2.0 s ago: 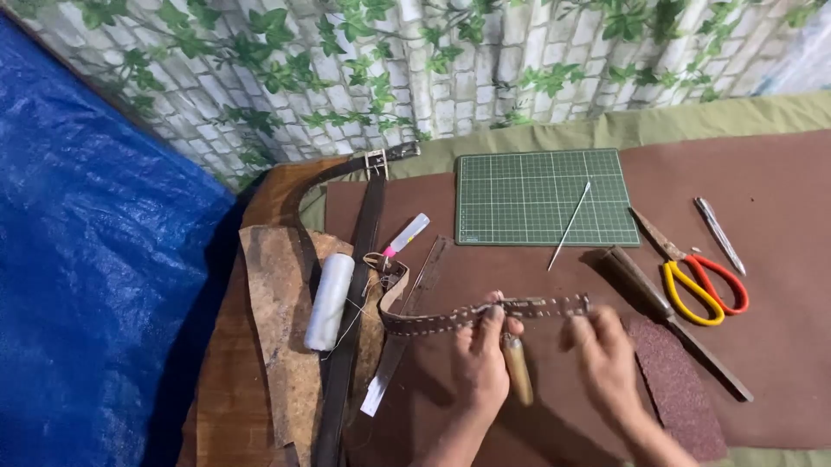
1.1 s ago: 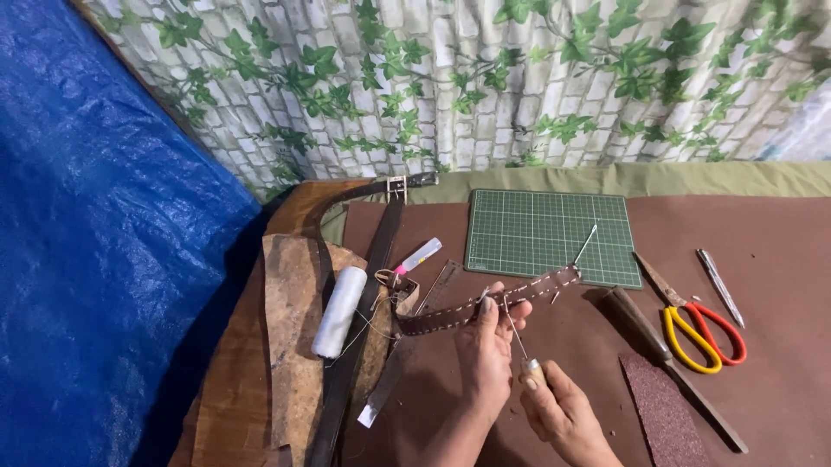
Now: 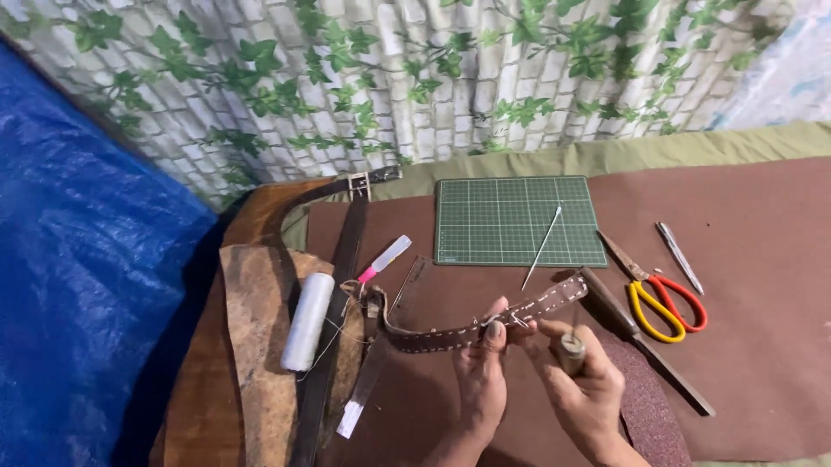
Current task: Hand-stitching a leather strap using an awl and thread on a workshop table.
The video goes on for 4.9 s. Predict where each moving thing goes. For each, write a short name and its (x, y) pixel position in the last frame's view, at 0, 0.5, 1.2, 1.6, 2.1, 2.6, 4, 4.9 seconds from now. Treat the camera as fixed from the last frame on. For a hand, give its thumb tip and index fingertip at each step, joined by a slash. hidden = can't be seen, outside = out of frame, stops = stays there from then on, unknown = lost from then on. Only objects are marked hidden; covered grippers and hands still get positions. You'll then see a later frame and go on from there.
brown leather strap with white stitching: (465, 337) (461, 346) (461, 349) (464, 347) (468, 348) (471, 340) (468, 347) (468, 355)
wooden-handled awl: (571, 350) (567, 341) (583, 359) (586, 363) (568, 391) (563, 460) (562, 386) (559, 393)
white stitching thread: (519, 320) (522, 337) (529, 340) (538, 343) (525, 367) (521, 385) stops
left hand: (498, 326)/(504, 299) (503, 330)/(508, 307) (504, 336)/(510, 310) (506, 335)/(511, 310) (510, 335)/(516, 316) (508, 328)/(517, 307) (516, 339)/(510, 319) (518, 349)/(521, 335)
right hand: (531, 351)/(542, 327) (531, 353)/(531, 348) (540, 358)/(537, 357) (547, 366)/(553, 332) (525, 405)/(526, 400) (509, 446)/(524, 456) (561, 405)/(552, 368) (554, 386)/(537, 330)

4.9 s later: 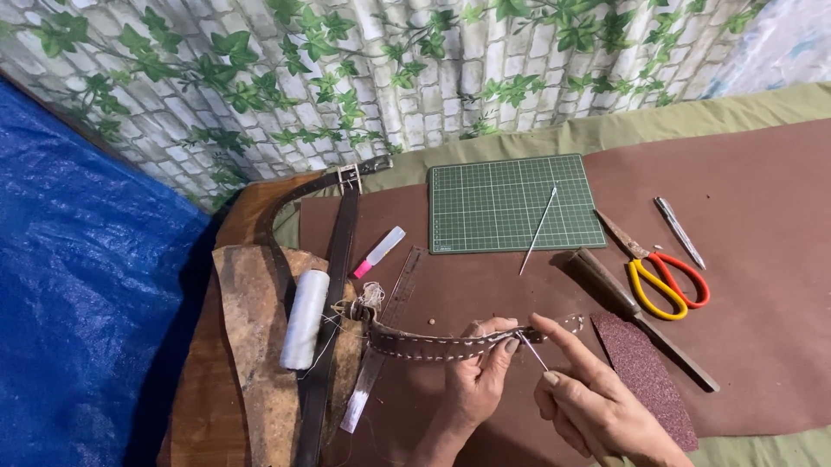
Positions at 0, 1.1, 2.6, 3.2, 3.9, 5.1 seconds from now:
brown leather strap with white stitching: (461, 348) (469, 363) (491, 352) (489, 347) (529, 327) (574, 267)
wooden-handled awl: (556, 381) (556, 387) (584, 400) (595, 386) (610, 406) (631, 363)
white stitching thread: (518, 371) (518, 371) (518, 371) (518, 371) (518, 371) (618, 347)
left hand: (511, 340)/(514, 325) (520, 349)/(515, 330) (550, 352)/(539, 331) (542, 405)/(533, 388) (527, 331)/(525, 325) (550, 330)/(552, 317)
right hand: (550, 374)/(532, 317) (537, 379)/(542, 344) (562, 368)/(563, 316) (573, 381)/(567, 335) (606, 382)/(582, 348) (589, 356)/(589, 339)

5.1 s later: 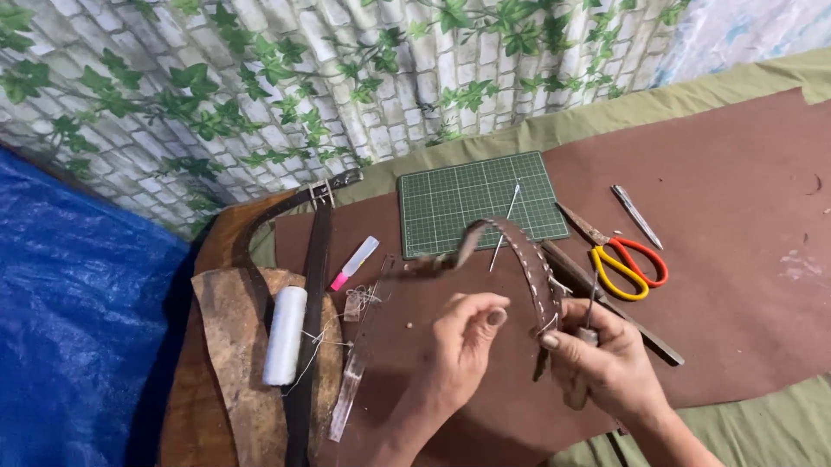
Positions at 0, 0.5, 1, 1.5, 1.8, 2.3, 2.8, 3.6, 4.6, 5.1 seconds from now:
brown leather strap with white stitching: (527, 257) (504, 277) (494, 290) (498, 292) (500, 293) (506, 293) (505, 291) (504, 295) (519, 312) (521, 314)
wooden-handled awl: (586, 341) (550, 371) (538, 373) (532, 372) (529, 372) (527, 371) (528, 370) (524, 372) (534, 372) (537, 367)
white stitching thread: (549, 324) (486, 341) (486, 341) (486, 341) (486, 341) (486, 341) (486, 341) (477, 348) (484, 361) (500, 356)
left hand: (500, 316)/(506, 305) (498, 333)/(510, 334) (475, 362)/(480, 321) (487, 365)/(480, 305) (489, 365)/(482, 306) (493, 364)/(486, 309) (474, 353)/(486, 308) (482, 366)/(503, 334) (493, 369)/(514, 349) (491, 374)/(511, 345)
right hand: (547, 339)/(548, 324) (512, 368)/(506, 346) (536, 381)/(522, 364) (533, 377)/(516, 362) (532, 380)/(515, 364) (527, 379)/(512, 362) (531, 381)/(517, 364) (524, 380)/(506, 364) (526, 368)/(515, 353) (528, 368)/(517, 353)

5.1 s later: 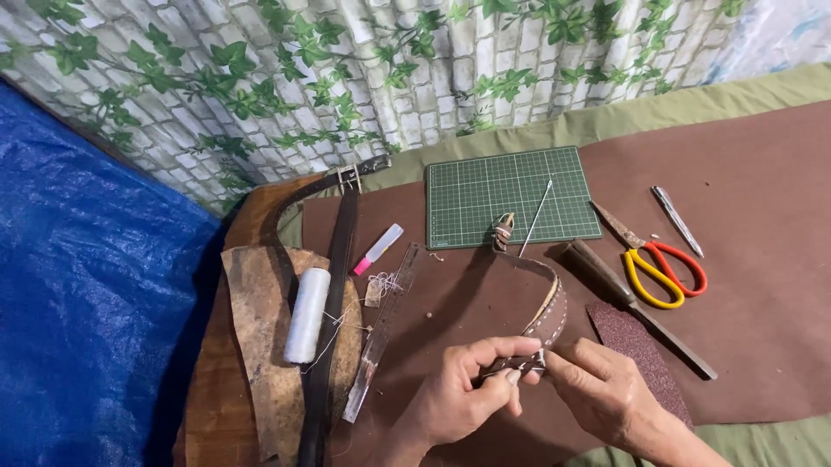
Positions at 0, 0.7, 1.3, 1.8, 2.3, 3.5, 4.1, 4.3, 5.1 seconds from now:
brown leather strap with white stitching: (551, 315) (561, 327) (560, 326) (560, 326) (559, 324) (557, 324) (563, 326) stops
white stitching thread: (539, 359) (542, 370) (542, 368) (541, 371) (541, 371) (538, 378) stops
left hand: (515, 374)/(537, 346) (513, 382)/(540, 356) (513, 375)/(540, 355) (523, 380)/(539, 364) (526, 367)/(540, 363) (523, 380)/(537, 370) stops
right hand: (554, 371)/(543, 355) (552, 381)/(532, 359) (548, 376)/(537, 359) (552, 370)/(542, 367) (563, 364)/(554, 363) (566, 376)/(536, 366) (564, 390)/(534, 377) (561, 393)/(532, 377) (553, 389)/(542, 383)

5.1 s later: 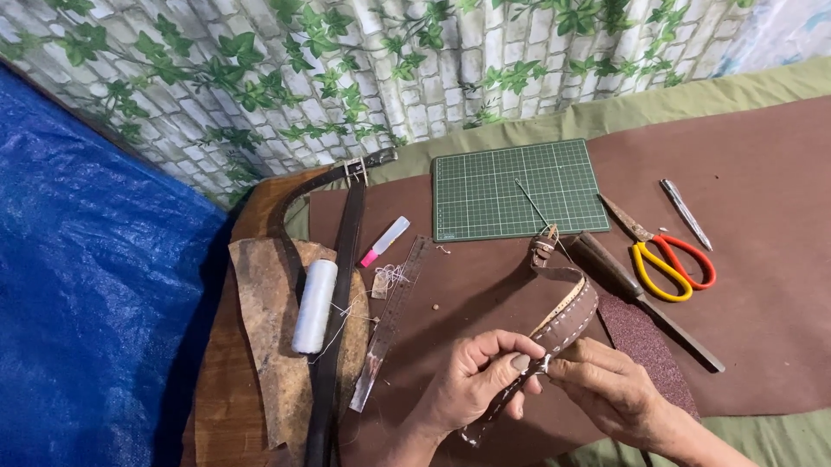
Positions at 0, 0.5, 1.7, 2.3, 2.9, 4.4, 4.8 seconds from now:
brown leather strap with white stitching: (574, 315) (577, 318) (588, 319) (591, 315) (551, 293) (588, 309) (592, 333)
white stitching thread: (544, 365) (542, 365) (544, 364) (544, 362) (516, 334) (518, 356) (513, 362)
left hand: (527, 360)/(541, 358) (521, 359)/(539, 357) (530, 358)/(542, 356) (534, 355)/(545, 354) (501, 333)/(513, 330) (499, 363)/(513, 338) (499, 356)/(498, 348)
right hand: (562, 379)/(551, 373) (569, 386)/(541, 369) (568, 379)/(548, 370) (562, 386)/(551, 381) (587, 367)/(566, 376) (564, 381)/(549, 366) (548, 381)/(538, 383)

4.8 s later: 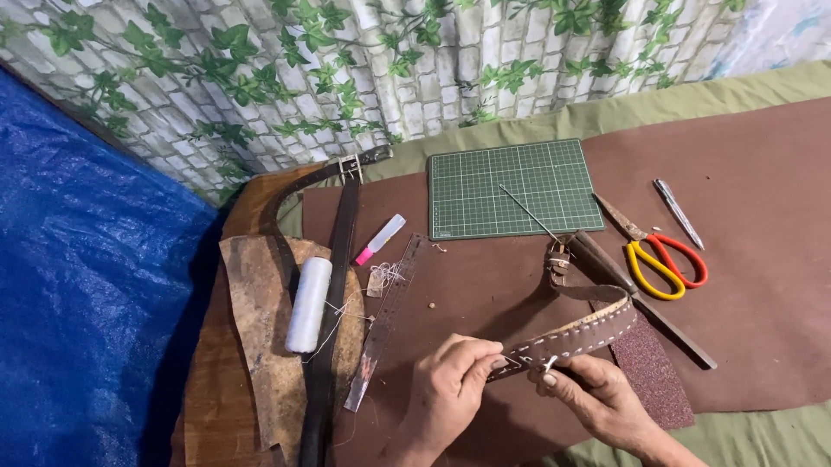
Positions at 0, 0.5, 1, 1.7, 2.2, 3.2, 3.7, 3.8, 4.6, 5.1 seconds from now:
brown leather strap with white stitching: (591, 332) (586, 320) (594, 320) (604, 312) (616, 305) (588, 304) (578, 297) (587, 311) (575, 323) (573, 329)
wooden-handled awl: (558, 383) (555, 387) (560, 405) (560, 408) (574, 380) (554, 395) (557, 390) (559, 394) (567, 417) (565, 421)
white stitching thread: (513, 362) (510, 364) (522, 371) (538, 395) (531, 366) (522, 376) (509, 372) (505, 367) stops
left hand: (498, 355)/(498, 347) (484, 365)/(494, 358) (507, 379)/(504, 374) (534, 418)/(538, 413) (500, 389)/(506, 391) (513, 377)/(513, 404) (493, 376)/(499, 385) (484, 367)/(485, 373) (489, 362)/(488, 356) (485, 358)/(490, 360)
right hand: (546, 380)/(536, 382) (541, 379)/(537, 389) (550, 379)/(536, 377) (550, 338)/(556, 412) (570, 319)/(563, 378) (539, 334)/(543, 399) (527, 333)/(542, 394) (529, 348)/(516, 366) (524, 381)/(526, 402) (527, 385)/(526, 401)

